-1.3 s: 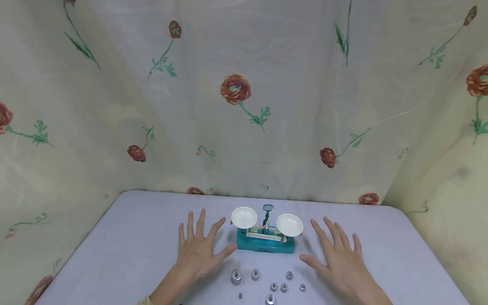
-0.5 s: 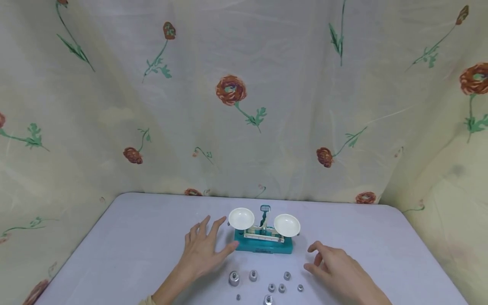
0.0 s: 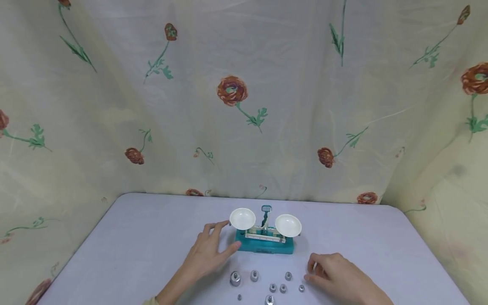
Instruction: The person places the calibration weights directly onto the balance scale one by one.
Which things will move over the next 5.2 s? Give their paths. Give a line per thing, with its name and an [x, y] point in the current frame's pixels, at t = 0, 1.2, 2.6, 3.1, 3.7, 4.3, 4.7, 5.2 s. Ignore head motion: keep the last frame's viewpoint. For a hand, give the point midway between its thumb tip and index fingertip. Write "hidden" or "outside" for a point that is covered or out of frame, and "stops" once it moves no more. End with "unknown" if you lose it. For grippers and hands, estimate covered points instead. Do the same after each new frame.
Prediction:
tiny silver calibration weight: [301, 288] [301, 288] [300, 288] [297, 284] [296, 277] [294, 271] [293, 262] [291, 259]
right hand: [307, 268] [302, 280] [298, 282] [296, 278] [296, 273] [294, 267] [291, 258] [289, 254]

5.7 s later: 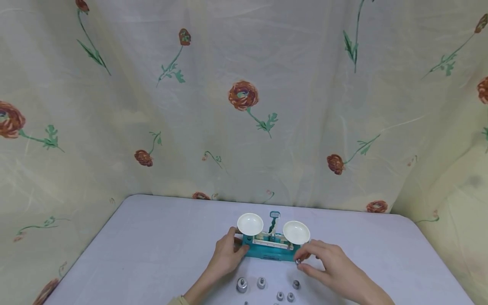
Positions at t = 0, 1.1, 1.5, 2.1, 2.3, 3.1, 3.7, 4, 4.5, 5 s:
tiny silver calibration weight: [298, 262] [295, 242] [293, 237] [291, 231] [291, 228] [289, 223] [287, 225] stops
right hand: [297, 255] [295, 237] [293, 233] [292, 227] [292, 225] [290, 220] [288, 221] [289, 223] stops

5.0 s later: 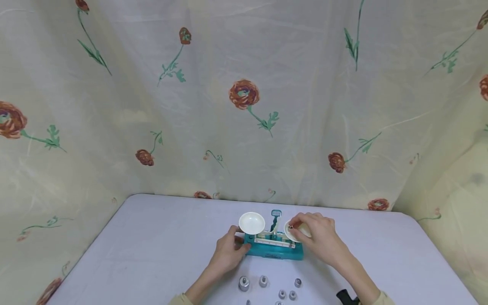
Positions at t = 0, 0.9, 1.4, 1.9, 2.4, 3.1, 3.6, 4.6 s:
right hand: [292, 223] [296, 224] [290, 228] [290, 231] [286, 245] [286, 266] [285, 274] [290, 285]

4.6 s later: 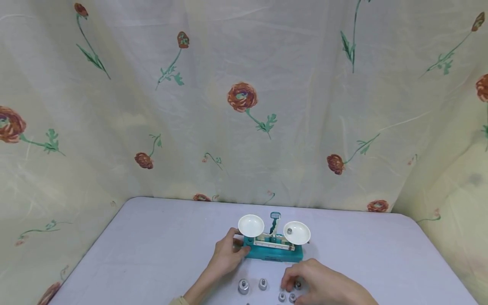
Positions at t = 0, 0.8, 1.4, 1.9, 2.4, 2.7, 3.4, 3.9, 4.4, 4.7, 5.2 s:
small silver calibration weight: [293, 297] [291, 297] [290, 295] [288, 292] [289, 287] [289, 283] [289, 274] [289, 268] [289, 260] [290, 253] [290, 243]
right hand: [289, 288] [291, 289] [290, 288] [289, 285] [287, 280] [287, 275] [289, 268] [289, 263] [289, 255] [290, 248] [290, 239]

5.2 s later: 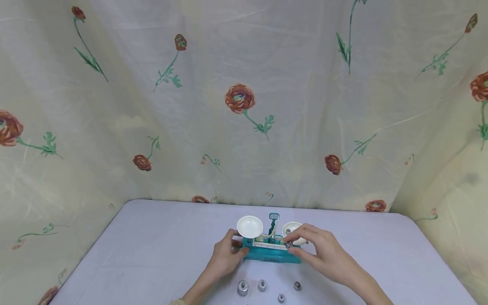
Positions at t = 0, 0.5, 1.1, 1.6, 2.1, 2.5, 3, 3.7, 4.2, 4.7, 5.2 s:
small silver calibration weight: [289, 244] [294, 234] stops
right hand: [289, 239] [293, 230] [296, 225] [297, 224] [297, 225] [296, 225] [297, 226] [300, 224] [300, 229] [298, 247] [295, 259]

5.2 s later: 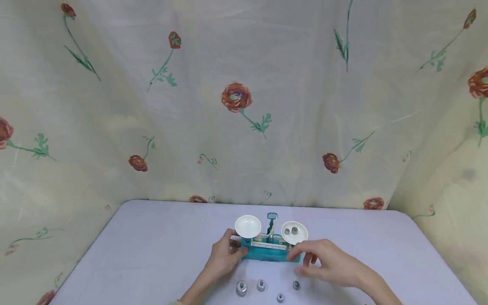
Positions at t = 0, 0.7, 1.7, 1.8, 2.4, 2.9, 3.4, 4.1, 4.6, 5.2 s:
small silver calibration weight: [296, 286] [296, 286] [296, 286] [295, 286] [295, 285] [293, 286] [293, 281] [291, 278] [291, 276] [291, 272]
right hand: [294, 258] [295, 273] [296, 277] [296, 277] [295, 278] [294, 279] [293, 274] [292, 272] [291, 270] [290, 266]

